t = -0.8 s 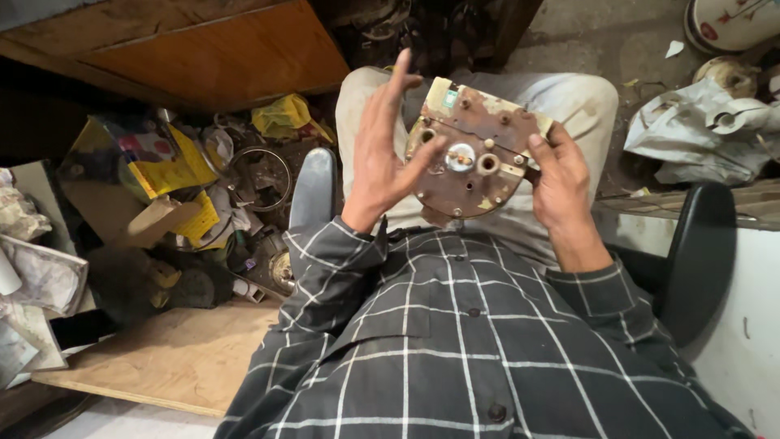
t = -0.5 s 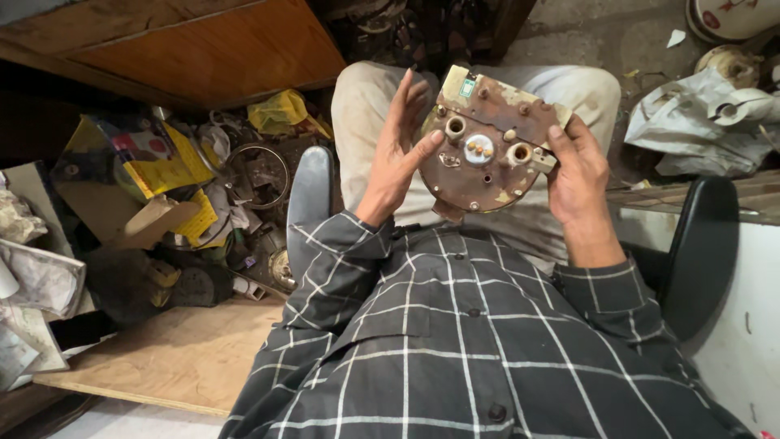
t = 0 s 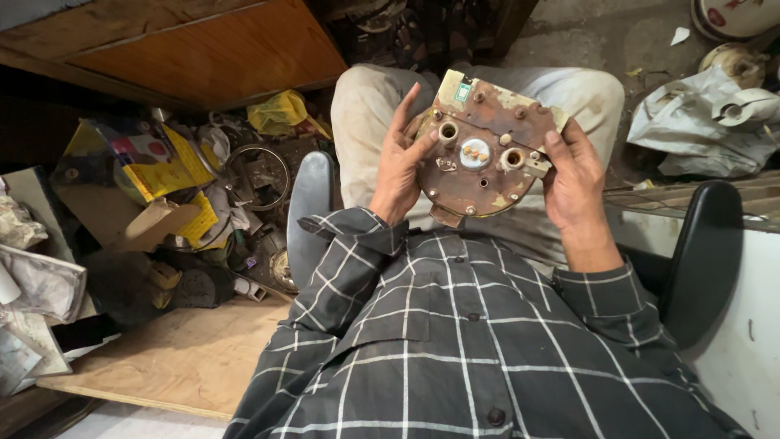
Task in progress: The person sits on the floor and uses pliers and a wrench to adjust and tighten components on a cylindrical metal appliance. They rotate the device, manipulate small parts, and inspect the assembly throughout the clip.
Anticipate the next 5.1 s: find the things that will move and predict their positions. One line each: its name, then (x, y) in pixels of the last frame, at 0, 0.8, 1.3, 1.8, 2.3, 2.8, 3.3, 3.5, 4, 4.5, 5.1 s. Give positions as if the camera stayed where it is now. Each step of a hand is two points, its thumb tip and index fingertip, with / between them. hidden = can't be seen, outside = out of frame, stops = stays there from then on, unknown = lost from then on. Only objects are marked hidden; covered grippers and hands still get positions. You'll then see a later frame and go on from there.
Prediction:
steel cylindrical tank with rusty flange and pipes: (483, 150) (496, 153) (497, 150) (498, 122) (480, 72) (486, 82) (494, 69) (497, 62) (496, 113) (487, 137) (499, 100)
left hand: (441, 135)/(418, 85) (448, 145)/(433, 82) (451, 141)/(435, 79) (477, 119)/(442, 67) (616, 109)/(733, 89) (658, 309)/(765, 302) (636, 304)/(747, 265) (629, 334)/(733, 302) (530, 105)/outside (550, 68)/(574, 1) (542, 52)/outside
right hand: (553, 133)/(541, 112) (571, 105)/(546, 102) (578, 102)/(568, 90) (519, 94)/(530, 80) outside outside outside outside (535, 22)/(538, 8) (476, 142)/(504, 61) (360, 229)/(351, 144)

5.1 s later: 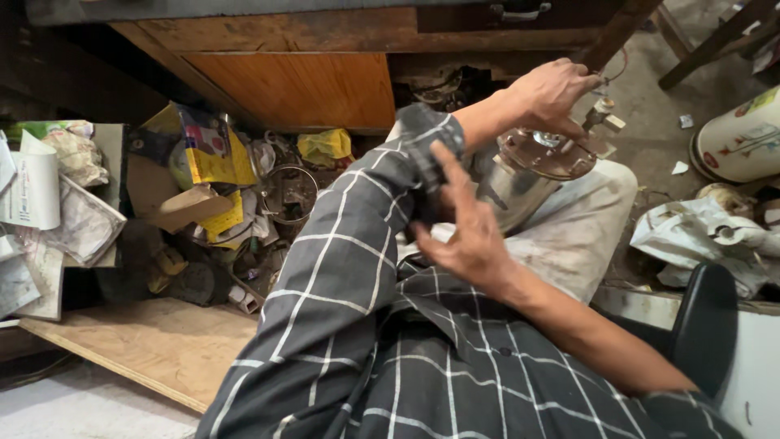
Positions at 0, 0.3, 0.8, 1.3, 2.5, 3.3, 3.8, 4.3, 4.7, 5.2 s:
steel cylindrical tank with rusty flange and pipes: (534, 168) (537, 161) (532, 161) (545, 156) (555, 186) (527, 187) (532, 184) stops
blue-handled pliers: hidden hidden hidden hidden hidden hidden hidden hidden (535, 106) (545, 62)
left hand: (578, 137)/(604, 82) (578, 133)/(601, 77) (573, 124)/(592, 63) (577, 126)/(598, 66) (612, 158)/(618, 92) (496, 131)/(507, 50) unknown
right hand: (416, 223)/(432, 147) (411, 209)/(389, 149) (411, 268)/(400, 200) (406, 182)/(379, 161) (380, 324)/(339, 315) (536, 169)/(557, 133) (528, 183)/(552, 144) (531, 189)/(552, 149) (527, 198)/(549, 155) (525, 200)/(548, 155)

